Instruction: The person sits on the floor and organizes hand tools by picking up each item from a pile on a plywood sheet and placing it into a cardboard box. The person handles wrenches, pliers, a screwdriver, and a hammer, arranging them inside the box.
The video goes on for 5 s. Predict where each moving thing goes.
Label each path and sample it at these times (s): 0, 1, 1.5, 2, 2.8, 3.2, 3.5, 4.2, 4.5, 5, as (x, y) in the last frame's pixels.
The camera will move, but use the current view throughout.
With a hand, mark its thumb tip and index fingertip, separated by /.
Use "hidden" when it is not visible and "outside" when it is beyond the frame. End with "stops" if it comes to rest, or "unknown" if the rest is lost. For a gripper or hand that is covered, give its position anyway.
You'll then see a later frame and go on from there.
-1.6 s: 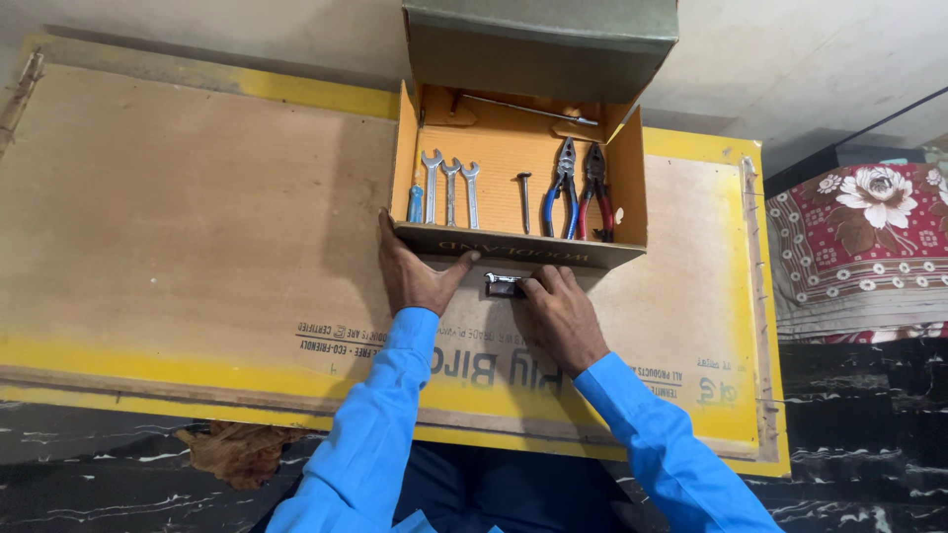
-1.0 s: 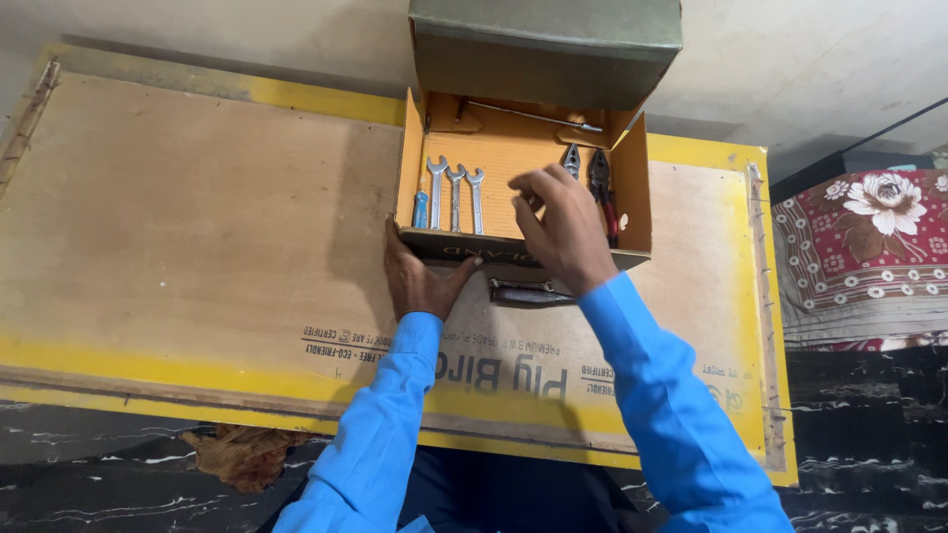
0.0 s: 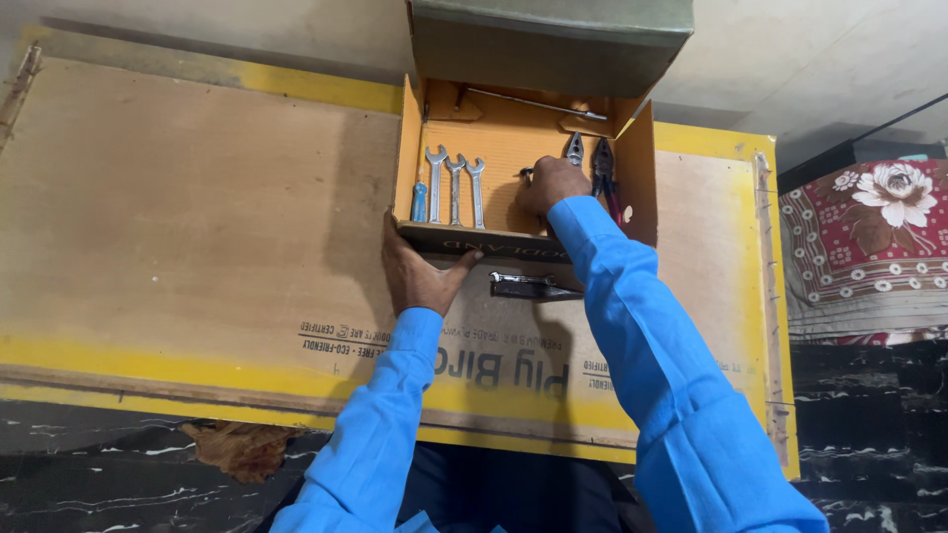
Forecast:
slim silver open-end wrench: (477, 194) (477, 194) (477, 194) (478, 191) (503, 176) (520, 284) (522, 280) (508, 276) (497, 273) (497, 273)
right hand: (526, 196)/(544, 185) (520, 196)/(535, 203) (523, 202)/(537, 199) (472, 209)/(495, 200) (503, 180)/(514, 175) (540, 291)/(548, 285) (542, 291)/(540, 272) (496, 236)/(498, 217) (457, 182)/(457, 168) (499, 177)/(510, 163)

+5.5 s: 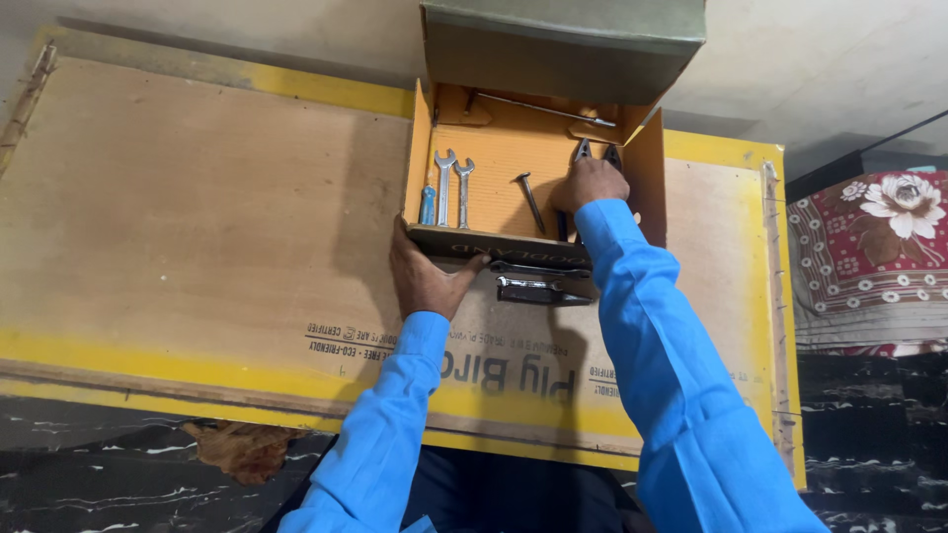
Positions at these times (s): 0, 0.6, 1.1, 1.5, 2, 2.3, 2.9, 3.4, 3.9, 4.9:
short steel open-end wrench: (464, 194) (464, 194) (464, 194) (464, 194) (464, 194) (464, 194) (468, 174) (539, 211) (545, 317) (547, 308)
blue-handled pliers: (581, 175) (612, 171) (547, 333) (539, 330) stops
red-handled pliers: (613, 158) (613, 158) (613, 158) (613, 158) (613, 158) (613, 158) (613, 158) (613, 158) (613, 158) (610, 189)
right hand: (558, 196)/(580, 179) (585, 179)/(606, 179) (540, 351)/(524, 298) (537, 347)/(518, 316) (531, 227)/(528, 213) (465, 199)/(482, 182) (477, 186)/(489, 175) (549, 224)/(552, 217) (558, 327)/(554, 311) (605, 205)/(622, 192)

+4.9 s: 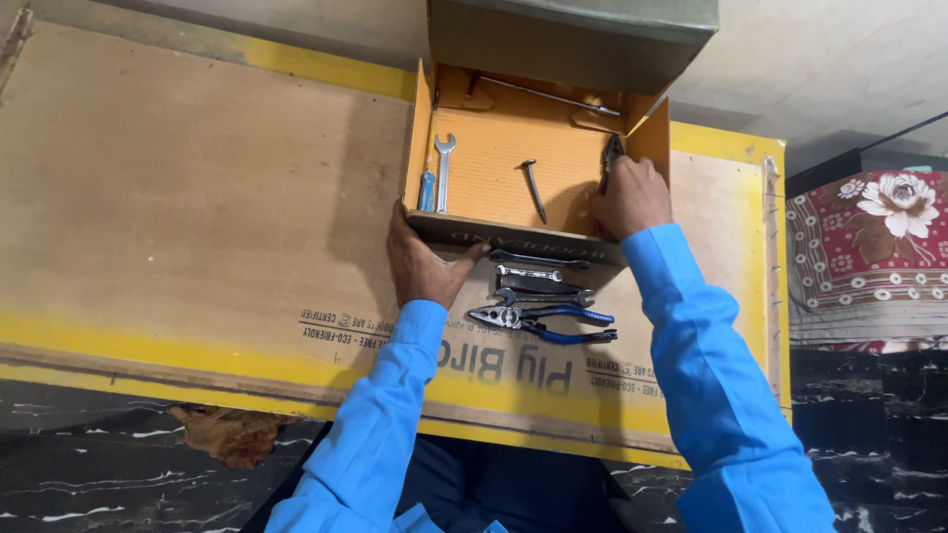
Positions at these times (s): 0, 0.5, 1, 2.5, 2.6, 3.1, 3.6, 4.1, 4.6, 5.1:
large silver open-end wrench: (443, 173) (443, 173) (443, 173) (443, 173) (443, 173) (443, 173) (443, 173) (443, 173) (440, 176) (463, 170)
red-handled pliers: (609, 178) (610, 177) (598, 177) (548, 294) (537, 293) stops
right hand: (602, 195)/(619, 181) (583, 193)/(614, 147) (577, 187)/(608, 153) (560, 296)/(547, 270) (565, 279)/(555, 259) (512, 180)/(511, 167) (515, 191)/(520, 181) (447, 178)/(462, 163) (441, 189)/(458, 171) (457, 187)/(470, 173)

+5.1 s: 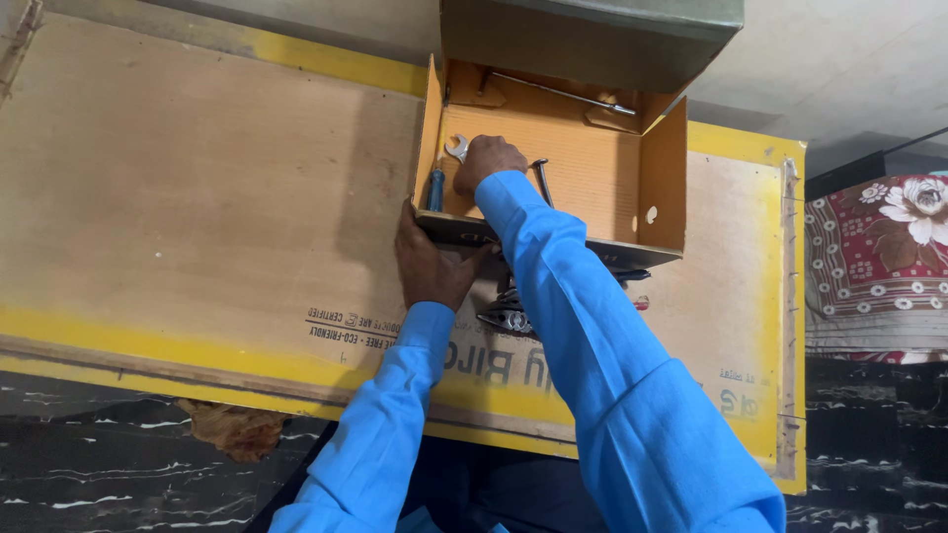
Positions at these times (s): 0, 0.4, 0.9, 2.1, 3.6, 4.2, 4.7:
large silver open-end wrench: (476, 164) (501, 132) (558, 280) (553, 271) stops
dark flat-headed metal spike: (544, 184) (544, 184) (544, 184) (542, 183) (562, 278) hidden hidden
right hand: (468, 181)/(482, 166) (497, 144)/(504, 135) (571, 292)/(566, 281) (541, 188)/(553, 189) (586, 164)/(597, 125) (592, 126)/(596, 110) (586, 123)/(585, 111)

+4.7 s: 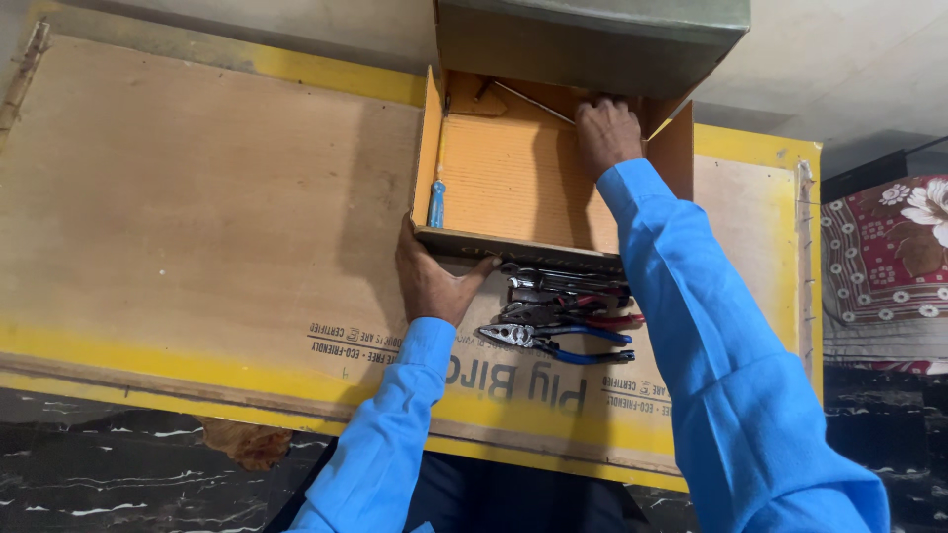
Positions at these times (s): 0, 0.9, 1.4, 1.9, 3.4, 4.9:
blue-handled pliers: (544, 339) (544, 339) (544, 339) (544, 339) (544, 339) (559, 354)
red-handled pliers: (563, 311) (563, 311) (563, 311) (563, 311) (563, 311) (578, 331)
T-handle socket wrench: (555, 114) (594, 226) (573, 332) (549, 331) (549, 331) (567, 370)
blue-handled screwdriver: (438, 181) (438, 181) (438, 181) (438, 181) (529, 154) (570, 395)
left hand: (495, 261)/(404, 212) (496, 259)/(411, 209) (490, 257)/(411, 209) (490, 258)/(410, 208) (484, 257)/(406, 207) (514, 383)/(490, 333)
right hand: (590, 131)/(588, 118) (647, 272)/(656, 269) (616, 360)/(614, 337) (586, 296)/(579, 279) (531, 158)/(532, 160) (547, 400)/(581, 345)

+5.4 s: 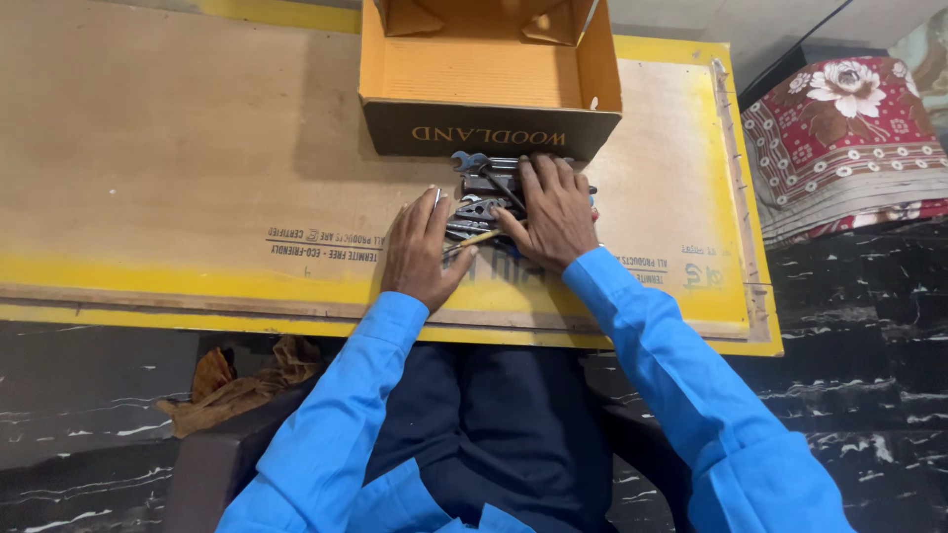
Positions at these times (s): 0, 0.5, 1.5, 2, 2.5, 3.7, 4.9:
large silver open-end wrench: hidden hidden hidden hidden hidden (503, 208) (503, 185)
blue-handled pliers: (505, 238) (503, 242) (492, 241) (497, 216) (510, 234) (511, 237) (520, 241)
red-handled pliers: (521, 210) (520, 214) (516, 217) hidden hidden (543, 218) (517, 207)
T-handle socket wrench: (507, 230) (504, 230) (490, 209) (499, 207) (501, 215) (502, 238) (503, 246)
blue-handled screwdriver: (511, 230) (510, 227) (508, 209) (513, 208) (515, 207) (521, 235) (525, 205)
left hand: (471, 251)/(443, 197) (469, 245)/(450, 208) (430, 197)/(415, 186) (442, 211)/(421, 185) (441, 215)/(426, 205) (441, 212)/(437, 217) (461, 249)/(439, 202)
right hand: (496, 211)/(527, 159) (497, 202)/(528, 176) (488, 236)/(502, 175) (522, 216)/(508, 177) (498, 245)/(510, 188) (501, 253)/(512, 227) (527, 264)/(527, 236)

